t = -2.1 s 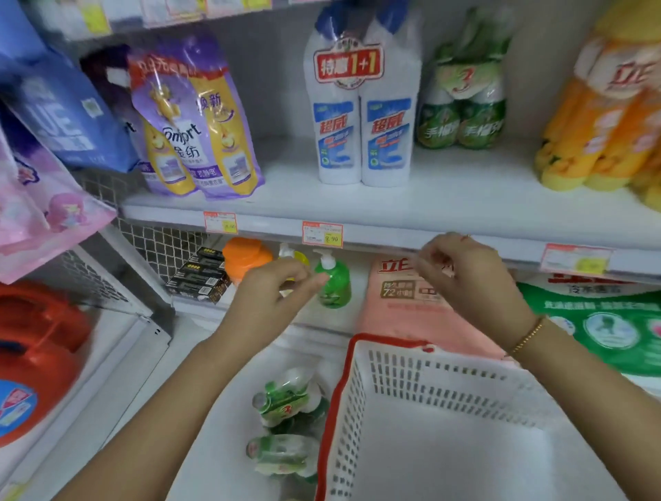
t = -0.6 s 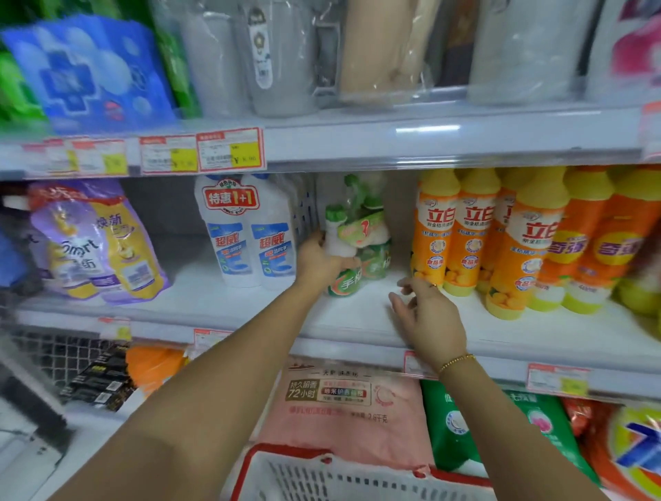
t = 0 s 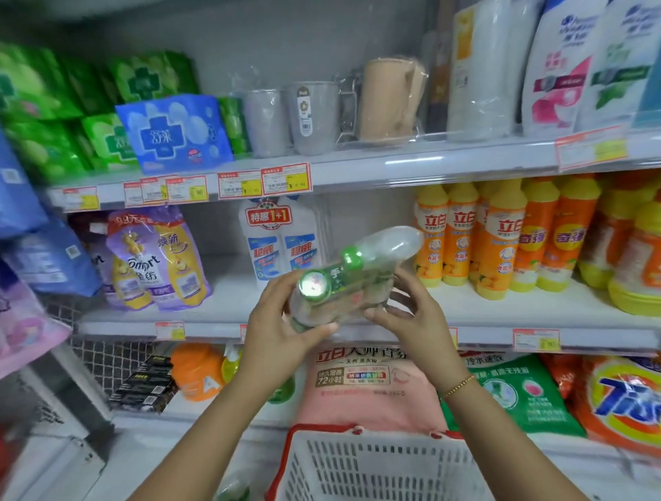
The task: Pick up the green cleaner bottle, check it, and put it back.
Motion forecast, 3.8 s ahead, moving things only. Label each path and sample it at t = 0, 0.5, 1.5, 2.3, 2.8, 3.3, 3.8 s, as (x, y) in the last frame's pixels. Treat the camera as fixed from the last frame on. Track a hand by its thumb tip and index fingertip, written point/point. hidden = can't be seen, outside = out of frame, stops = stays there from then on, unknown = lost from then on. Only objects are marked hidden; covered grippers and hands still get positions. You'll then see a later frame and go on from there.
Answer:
green spray cleaner twin pack: (349, 284) (270, 279) (251, 296) (284, 328) (287, 313) (372, 259) (364, 253)
left hand: (338, 328)/(316, 275) (281, 294)/(272, 279) (266, 295)/(253, 295) (261, 308)/(275, 314) (263, 305)/(275, 307) (352, 278)/(345, 248) (303, 274)/(295, 259)
right hand: (365, 310)/(379, 270) (320, 353)/(308, 293) (270, 377)/(290, 288) (341, 356)/(317, 346) (341, 302)/(319, 333) (372, 301)/(390, 254) (368, 284)/(386, 253)

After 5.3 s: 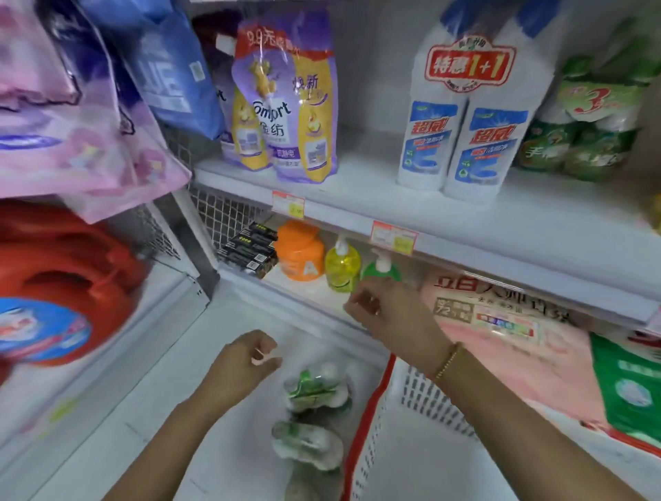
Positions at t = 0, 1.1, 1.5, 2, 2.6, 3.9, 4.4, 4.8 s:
green spray cleaner twin pack: (308, 444) (372, 301) (623, 169) (607, 151) (588, 144) (587, 136) stops
green spray cleaner twin pack: (316, 390) (316, 390) (316, 390) hidden hidden (302, 391) (314, 377) outside
left hand: (280, 362)/(271, 357) (350, 352)/(335, 274) (581, 224)/(556, 151) (588, 193)/(563, 157) (571, 165)/(550, 139) (290, 411)/(290, 386) (310, 392)/(303, 338) (480, 276)/(461, 200)
right hand: (344, 305)/(352, 306) (409, 288)/(431, 247) outside (649, 221)/outside (619, 233)/(607, 237) (319, 386)/(320, 368) (338, 348)/(352, 324) (635, 226)/outside

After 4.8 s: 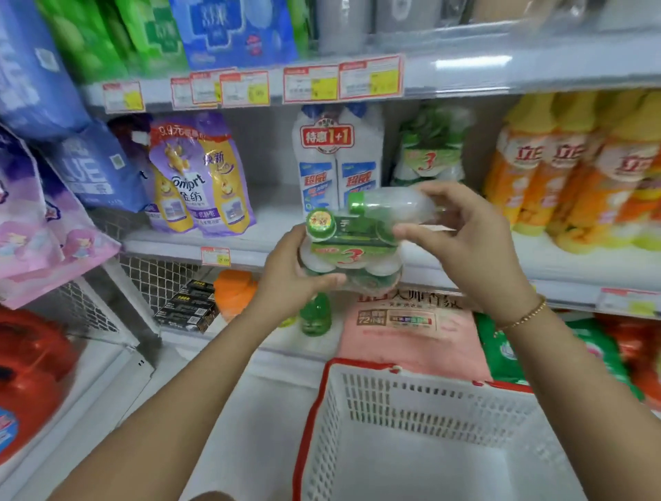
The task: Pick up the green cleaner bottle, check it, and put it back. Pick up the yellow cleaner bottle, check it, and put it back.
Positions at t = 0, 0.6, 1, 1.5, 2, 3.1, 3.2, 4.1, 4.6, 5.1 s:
green spray cleaner twin pack: (353, 248) (427, 194) (427, 188) (429, 187) (435, 187) stops
yellow-orange cleaner bottle: (516, 163) (516, 163) (516, 163) (516, 163) (512, 168) (502, 205) (485, 209) (426, 279) (484, 304) (498, 358)
left hand: (347, 281)/(326, 231) (420, 221)/(405, 195) (415, 214)/(402, 190) (414, 210)/(396, 212) (528, 190)/(507, 174) (559, 228)/(522, 184) (554, 228)/(495, 192) (481, 309)/(443, 267) (465, 282)/(432, 260) (538, 332)/(494, 297)
right hand: (391, 230)/(406, 197) (471, 237)/(484, 215) (439, 243)/(450, 208) (449, 238)/(456, 219) (581, 259)/(589, 271) (537, 318)/(550, 239) (526, 329)/(552, 244) (463, 377)/(478, 307) (574, 355)/(468, 363) (535, 445)/(488, 407)

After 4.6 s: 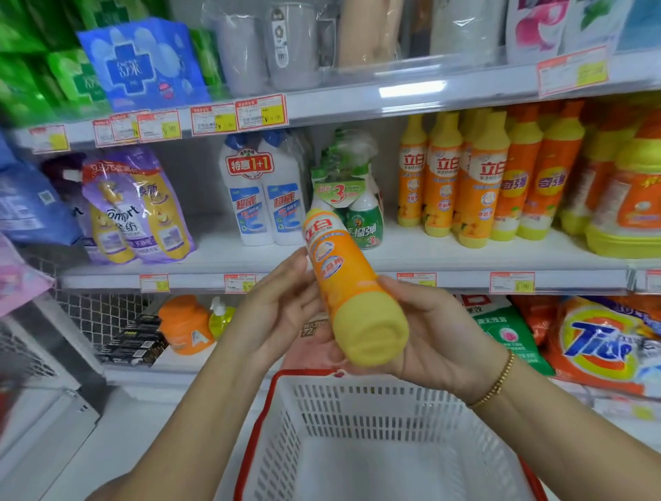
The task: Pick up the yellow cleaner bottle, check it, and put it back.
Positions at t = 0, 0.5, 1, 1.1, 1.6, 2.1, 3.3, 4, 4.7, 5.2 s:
yellow-orange cleaner bottle: (349, 279) (373, 325) (603, 313) (627, 339) (621, 429) (594, 432) (545, 454) (576, 441) (576, 450) (576, 450)
left hand: (318, 257)/(327, 254) (370, 289)/(373, 278) (623, 339)/(619, 290) (647, 367)/(644, 321) (539, 412)/(523, 409) (548, 371)/(523, 375) (503, 409)/(508, 399) (503, 409)/(502, 399) (447, 211)/(425, 198) (510, 197)/(482, 175)
right hand: (367, 292)/(313, 318) (389, 388)/(362, 367) (599, 302)/(612, 271) (621, 335)/(636, 301) (615, 439)/(629, 416) (609, 439)/(596, 410) (549, 470)/(534, 433) (565, 452)/(578, 429) (563, 264)/(563, 262) (539, 261)/(542, 258)

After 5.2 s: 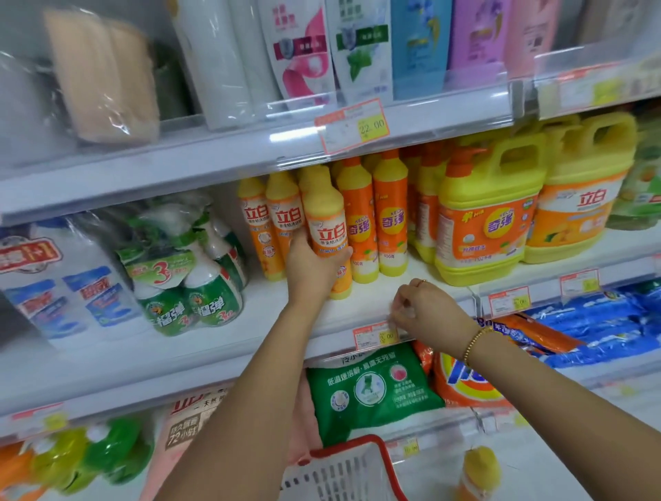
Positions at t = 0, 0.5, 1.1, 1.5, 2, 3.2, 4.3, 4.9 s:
yellow-orange cleaner bottle: (328, 233) (352, 281) (320, 265) (315, 298) (367, 365) (547, 398) (513, 474) (516, 481)
yellow-orange cleaner bottle: (287, 215) (287, 215) (287, 215) (287, 215) (287, 215) (287, 215) (287, 215) (292, 228)
left hand: (352, 249)/(323, 226) (390, 328)/(348, 284) (346, 364)/(322, 250) (363, 336)/(281, 276) (272, 278)/(304, 252) (516, 437)/(510, 409) (480, 433)/(476, 436) (304, 252)/(289, 243)
right hand: (393, 311)/(397, 305) (391, 361)/(388, 291) (419, 487)/(398, 349) (369, 481)/(375, 343) (457, 486)/(340, 452) (540, 419)/(552, 384) (526, 486)/(523, 442) (374, 291)/(383, 290)

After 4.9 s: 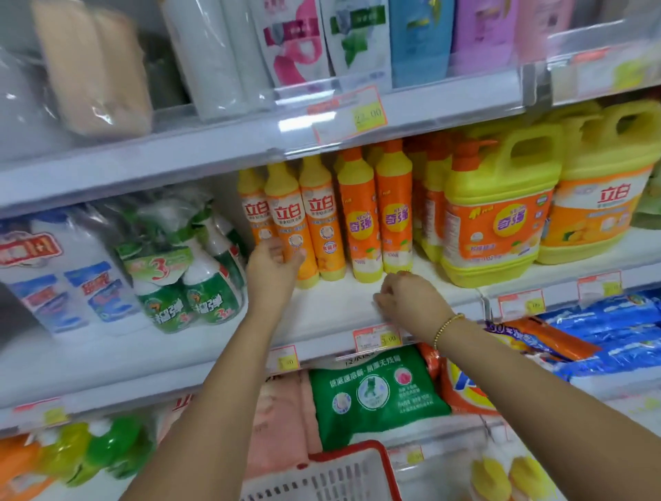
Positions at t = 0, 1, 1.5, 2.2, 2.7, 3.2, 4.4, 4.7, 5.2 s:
yellow-orange cleaner bottle: (291, 225) (290, 269) (211, 320) (250, 346) (377, 458) (438, 399) (456, 484) (447, 484) hidden
left hand: (303, 249)/(288, 241) (329, 303)/(281, 258) (224, 322)/(232, 248) (312, 335)/(254, 280) (275, 302)/(312, 291) (406, 339)/(383, 295) (450, 467)/(454, 441) (436, 380)/(427, 399) (326, 232)/(311, 221)
right hand: (376, 292)/(386, 290) (346, 350)/(347, 268) (329, 433)/(342, 316) (321, 446)/(346, 318) (445, 489)/outside (484, 433)/(461, 426) (490, 465)/(482, 454) (447, 381)/(475, 391) (368, 294)/(375, 297)

